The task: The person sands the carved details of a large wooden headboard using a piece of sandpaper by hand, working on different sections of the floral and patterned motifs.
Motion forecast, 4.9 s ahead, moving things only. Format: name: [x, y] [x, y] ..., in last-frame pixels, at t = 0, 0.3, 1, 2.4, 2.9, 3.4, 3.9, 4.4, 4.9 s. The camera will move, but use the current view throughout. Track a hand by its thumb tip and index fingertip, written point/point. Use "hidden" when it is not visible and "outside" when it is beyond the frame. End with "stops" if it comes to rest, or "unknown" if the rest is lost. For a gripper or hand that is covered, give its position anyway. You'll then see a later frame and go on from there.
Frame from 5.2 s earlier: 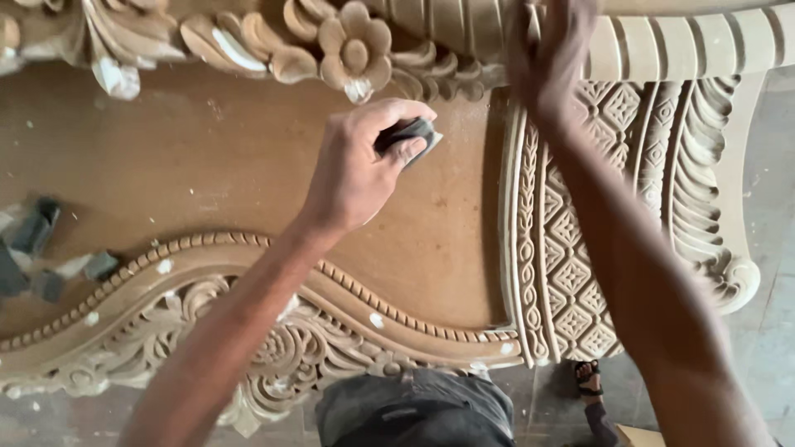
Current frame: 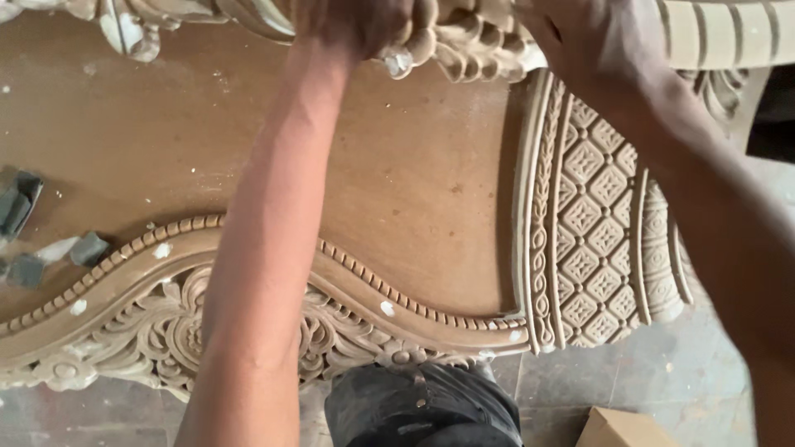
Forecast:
small folded gray sandpaper: hidden hidden [480, 290] [483, 309] [463, 311] [484, 347] [462, 337] [459, 346] [436, 328]
right hand: [517, 9]/[536, 32] [565, 57]/[553, 68] [478, 291]/[485, 286] [484, 311]/[482, 302] [461, 321]/[472, 303] [494, 366]/[487, 340] [464, 354]/[469, 338] [469, 359]/[468, 346] [442, 336]/[441, 327]

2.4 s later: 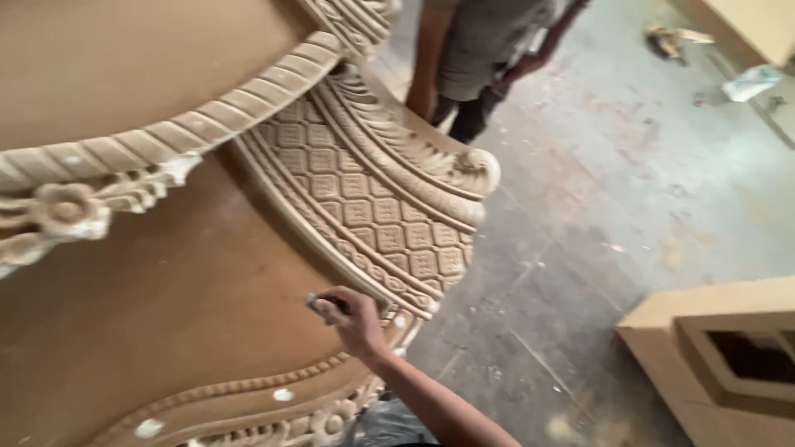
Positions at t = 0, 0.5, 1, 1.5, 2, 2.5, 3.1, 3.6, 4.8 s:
small folded gray sandpaper: [318, 303] [302, 316] [302, 316] [293, 327] [295, 335] [279, 342] [238, 323] [192, 207] [105, 153]
left hand: [414, 390]/[417, 365] [381, 406]/[384, 374] [298, 337]/[292, 318] [292, 338]/[280, 328] [290, 340]/[279, 331] [281, 345]/[282, 333] [193, 323]/[180, 315] [50, 175]/[24, 159] [54, 171]/[27, 150]
right hand: [317, 303]/[316, 300] [306, 323]/[305, 305] [316, 320]/[306, 311] [301, 335]/[300, 324] [305, 334]/[303, 329] [289, 343]/[287, 339] [239, 326]/[239, 319] [193, 213]/[187, 202] [94, 158]/[95, 152]

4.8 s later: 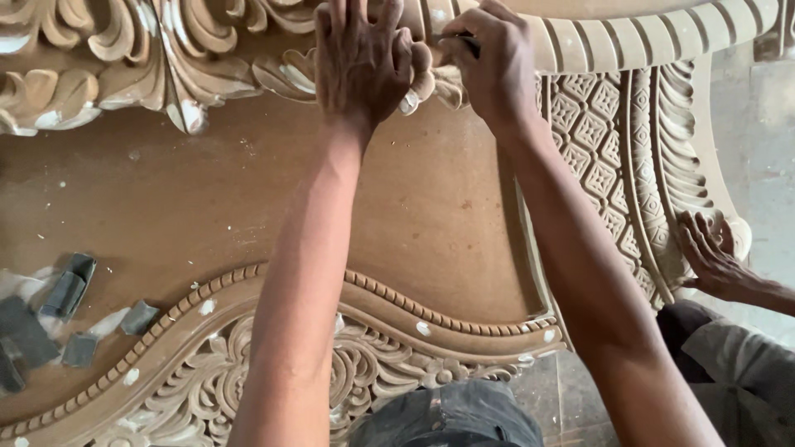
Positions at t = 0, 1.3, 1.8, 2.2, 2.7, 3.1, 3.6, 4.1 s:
small folded gray sandpaper: [462, 42] [448, 30] [443, 38] [436, 38] [427, 37] [449, 69] [446, 46] [446, 68]
right hand: [448, 40]/[456, 35] [453, 33]/[458, 32] [429, 36]/[438, 35] [432, 30]/[433, 20] [427, 35]/[434, 37] [436, 49]/[440, 47] [440, 50]/[437, 60] [437, 53]/[435, 65]

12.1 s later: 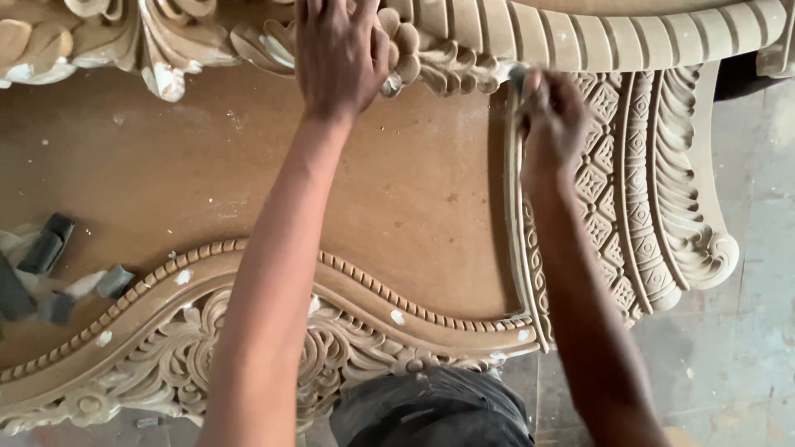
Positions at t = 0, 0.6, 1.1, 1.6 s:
small folded gray sandpaper: [518, 78] [406, 186] [394, 161] [405, 168]
right hand: [532, 79]/[529, 82] [425, 184]/[411, 181] [410, 171]/[411, 162] [409, 182]/[417, 157]

